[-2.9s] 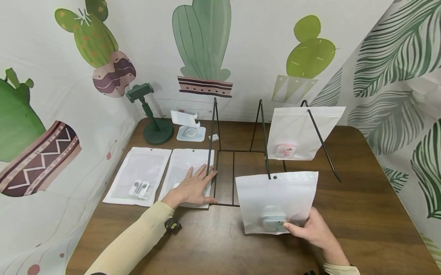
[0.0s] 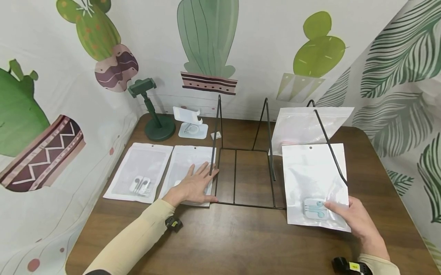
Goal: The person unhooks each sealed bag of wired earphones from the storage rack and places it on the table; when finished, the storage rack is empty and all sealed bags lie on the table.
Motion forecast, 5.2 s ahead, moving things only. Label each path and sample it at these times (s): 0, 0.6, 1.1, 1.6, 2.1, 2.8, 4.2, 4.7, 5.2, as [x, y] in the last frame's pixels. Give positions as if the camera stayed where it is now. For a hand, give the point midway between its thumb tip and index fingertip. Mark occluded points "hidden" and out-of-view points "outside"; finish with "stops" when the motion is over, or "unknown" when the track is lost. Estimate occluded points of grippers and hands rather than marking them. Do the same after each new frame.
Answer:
sealed bag of blue earphones: [316, 186] [318, 185] [320, 187] [326, 188] [325, 188] [322, 187] [316, 187] stops
right hand: [328, 203] [330, 200] [333, 201] [339, 201] [338, 197] [338, 197] [333, 165] [330, 152] [326, 141]

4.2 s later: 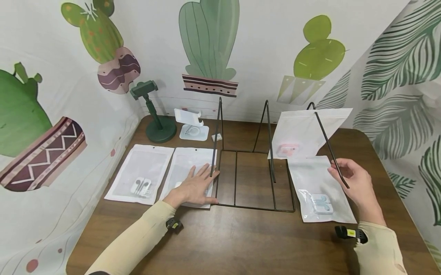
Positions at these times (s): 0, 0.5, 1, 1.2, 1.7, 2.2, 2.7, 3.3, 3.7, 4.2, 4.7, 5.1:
sealed bag of pink earphones: [305, 134] [305, 134] [305, 134] [310, 135] [309, 135] [310, 138] [312, 142] [314, 147] [315, 149] [315, 152] [316, 154] [319, 156]
right hand: [333, 167] [330, 154] [327, 143] [324, 143] [319, 153] [319, 155] [321, 157] [322, 160] [323, 163] [324, 167] [325, 168] [327, 172]

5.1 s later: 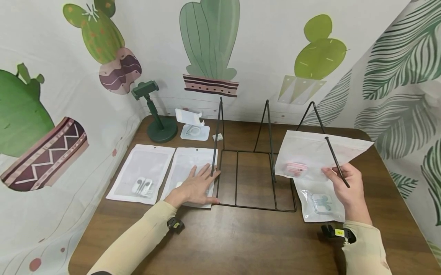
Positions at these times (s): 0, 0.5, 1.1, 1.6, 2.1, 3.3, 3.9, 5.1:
sealed bag of pink earphones: [318, 157] [319, 158] [320, 162] [322, 166] [322, 170] [325, 175] [327, 180] [329, 184]
right hand: [328, 172] [329, 175] [329, 177] [329, 178] [331, 180] [333, 183] [334, 185] [337, 189]

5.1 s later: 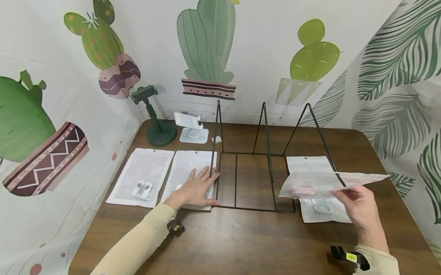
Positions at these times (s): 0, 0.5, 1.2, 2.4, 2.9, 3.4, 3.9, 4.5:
sealed bag of pink earphones: [327, 184] [328, 186] [330, 190] [341, 197] [376, 197] [387, 199] [398, 192] [404, 189]
right hand: [335, 188] [335, 189] [336, 191] [348, 199] [378, 199] [396, 199] [416, 202] [432, 200]

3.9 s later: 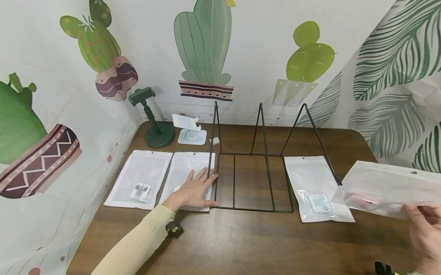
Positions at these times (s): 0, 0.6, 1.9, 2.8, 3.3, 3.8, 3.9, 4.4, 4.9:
sealed bag of pink earphones: [393, 190] [399, 188] [387, 182] [377, 184] [372, 185] [367, 188] [365, 189] [360, 190] hidden
right hand: [411, 200] [426, 198] [420, 193] [412, 189] [410, 191] [403, 193] [401, 193] [395, 197] unknown

